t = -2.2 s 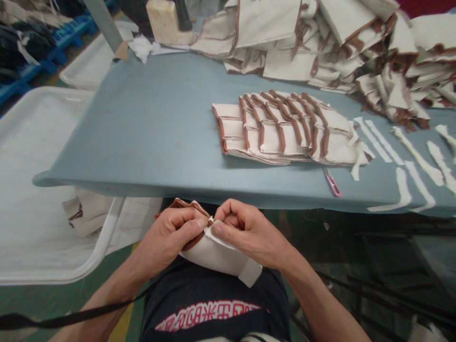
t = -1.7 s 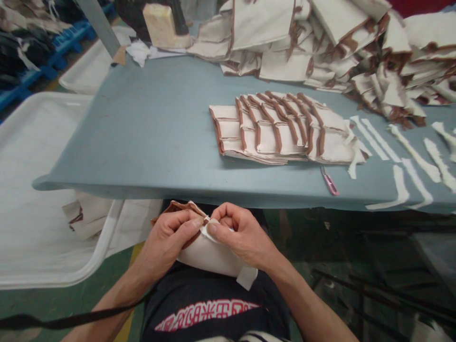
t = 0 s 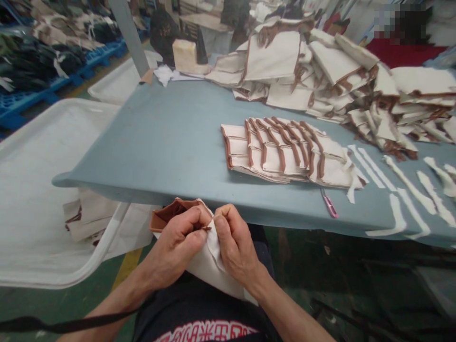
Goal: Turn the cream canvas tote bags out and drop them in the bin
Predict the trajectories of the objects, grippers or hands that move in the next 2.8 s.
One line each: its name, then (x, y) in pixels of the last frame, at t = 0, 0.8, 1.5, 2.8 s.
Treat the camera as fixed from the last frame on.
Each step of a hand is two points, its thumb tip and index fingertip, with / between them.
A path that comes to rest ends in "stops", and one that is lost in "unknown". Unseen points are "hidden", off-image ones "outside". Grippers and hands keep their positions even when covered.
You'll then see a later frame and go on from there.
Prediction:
cream canvas tote bag with brown lining: (203, 255) (204, 271) (225, 261) (226, 264)
white fabric strip: (222, 266) (218, 290) (224, 283) (235, 289)
left hand: (207, 228)/(207, 242) (204, 240)/(197, 246) (217, 244)/(228, 236) (228, 251)/(208, 262)
right hand: (214, 216)/(215, 226) (193, 255)/(217, 252) (232, 204)/(222, 242) (235, 248)/(238, 265)

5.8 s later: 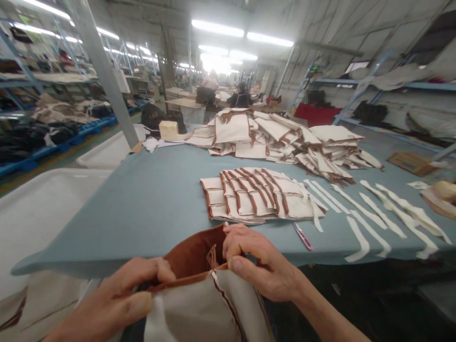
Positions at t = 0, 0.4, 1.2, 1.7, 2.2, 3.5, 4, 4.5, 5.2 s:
cream canvas tote bag with brown lining: (203, 296) (223, 295) (215, 300) (204, 306) (193, 311) (194, 317) (194, 322) (187, 321) (208, 324)
right hand: (230, 261)/(238, 275) (225, 242)/(232, 259) (215, 287)/(226, 271) (208, 280)/(225, 283) (208, 274)/(220, 287) (197, 279)/(208, 283) (205, 294)/(206, 302) (208, 295)/(214, 295) (198, 299)/(209, 301)

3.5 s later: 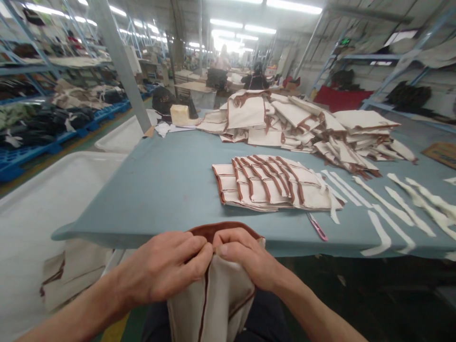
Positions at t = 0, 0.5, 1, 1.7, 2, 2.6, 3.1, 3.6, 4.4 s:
cream canvas tote bag with brown lining: (212, 290) (212, 294) (206, 292) (226, 297) (220, 301) (221, 301) (212, 303) (218, 306) (218, 305)
left hand: (197, 256)/(214, 260) (206, 265)/(199, 277) (190, 274)/(169, 292) (219, 274)/(210, 273) (220, 272)/(209, 279) (205, 265)/(202, 275) (202, 259)/(203, 271) (204, 262)/(203, 283) (205, 259)/(203, 276)
right hand: (215, 256)/(224, 261) (221, 270)/(222, 277) (224, 271)/(229, 272) (217, 274)/(226, 277) (224, 274)/(229, 283) (221, 265)/(226, 273) (219, 258)/(221, 271) (220, 265)/(224, 274) (223, 262)/(230, 275)

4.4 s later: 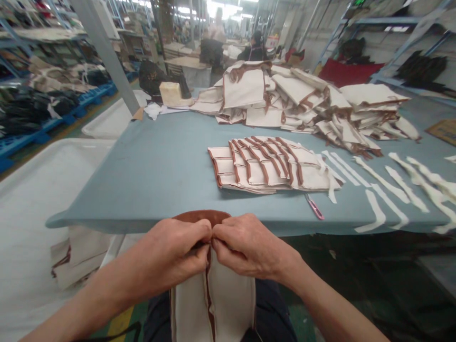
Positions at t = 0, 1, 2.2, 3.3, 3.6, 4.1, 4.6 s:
cream canvas tote bag with brown lining: (212, 283) (211, 284) (214, 281) (218, 279) (208, 280) (204, 288) (203, 289)
left hand: (198, 241)/(196, 257) (203, 248)/(196, 264) (214, 253)/(207, 256) (210, 236)/(207, 252) (204, 240)/(198, 253) (200, 248)/(195, 263) (197, 244)/(187, 257)
right hand: (218, 243)/(224, 255) (214, 246)/(215, 257) (217, 246)/(214, 254) (222, 232)/(218, 237) (217, 233)/(214, 238) (214, 239)/(214, 251) (213, 235)/(210, 243)

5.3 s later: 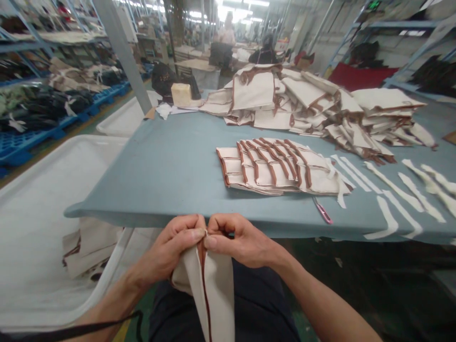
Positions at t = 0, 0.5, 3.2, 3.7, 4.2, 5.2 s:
cream canvas tote bag with brown lining: (207, 278) (214, 273) hidden hidden hidden (228, 250)
white fabric strip: (333, 171) (333, 171) (327, 158) (327, 156) (294, 144) (231, 210)
right hand: (196, 249)/(221, 245) (205, 239)/(218, 235) (323, 160)/(329, 156) (325, 156)/(330, 153) (296, 132)/(295, 150) (261, 207)/(252, 211)

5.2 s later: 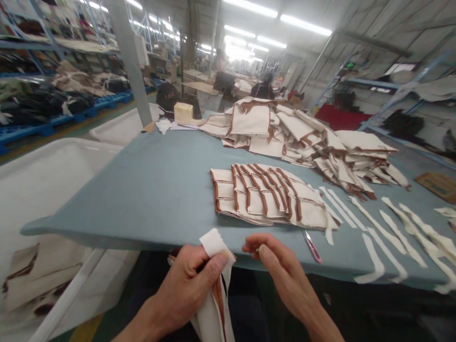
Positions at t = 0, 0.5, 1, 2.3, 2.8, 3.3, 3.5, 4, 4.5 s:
cream canvas tote bag with brown lining: (210, 304) (210, 322) (208, 320) (198, 324) (200, 327) (189, 312) (187, 302) (198, 283) (193, 282)
white fabric strip: (219, 255) (220, 266) (226, 256) (203, 260) (208, 259) (203, 284) (204, 288) (214, 273) (206, 265)
left hand: (228, 254)/(217, 283) (231, 270)/(215, 301) (216, 258)/(216, 264) (205, 265)/(207, 288) (208, 265)/(209, 273) (196, 289)/(182, 310) (192, 282)/(181, 300) (207, 253)/(205, 275) (204, 252)/(194, 275)
right hand: (251, 249)/(241, 249) (216, 260)/(214, 265) (229, 241)/(226, 250) (198, 257)/(196, 246) (218, 248)/(213, 254) (209, 267)/(207, 281) (210, 275)/(210, 289) (220, 260)/(219, 271) (214, 255)/(212, 265)

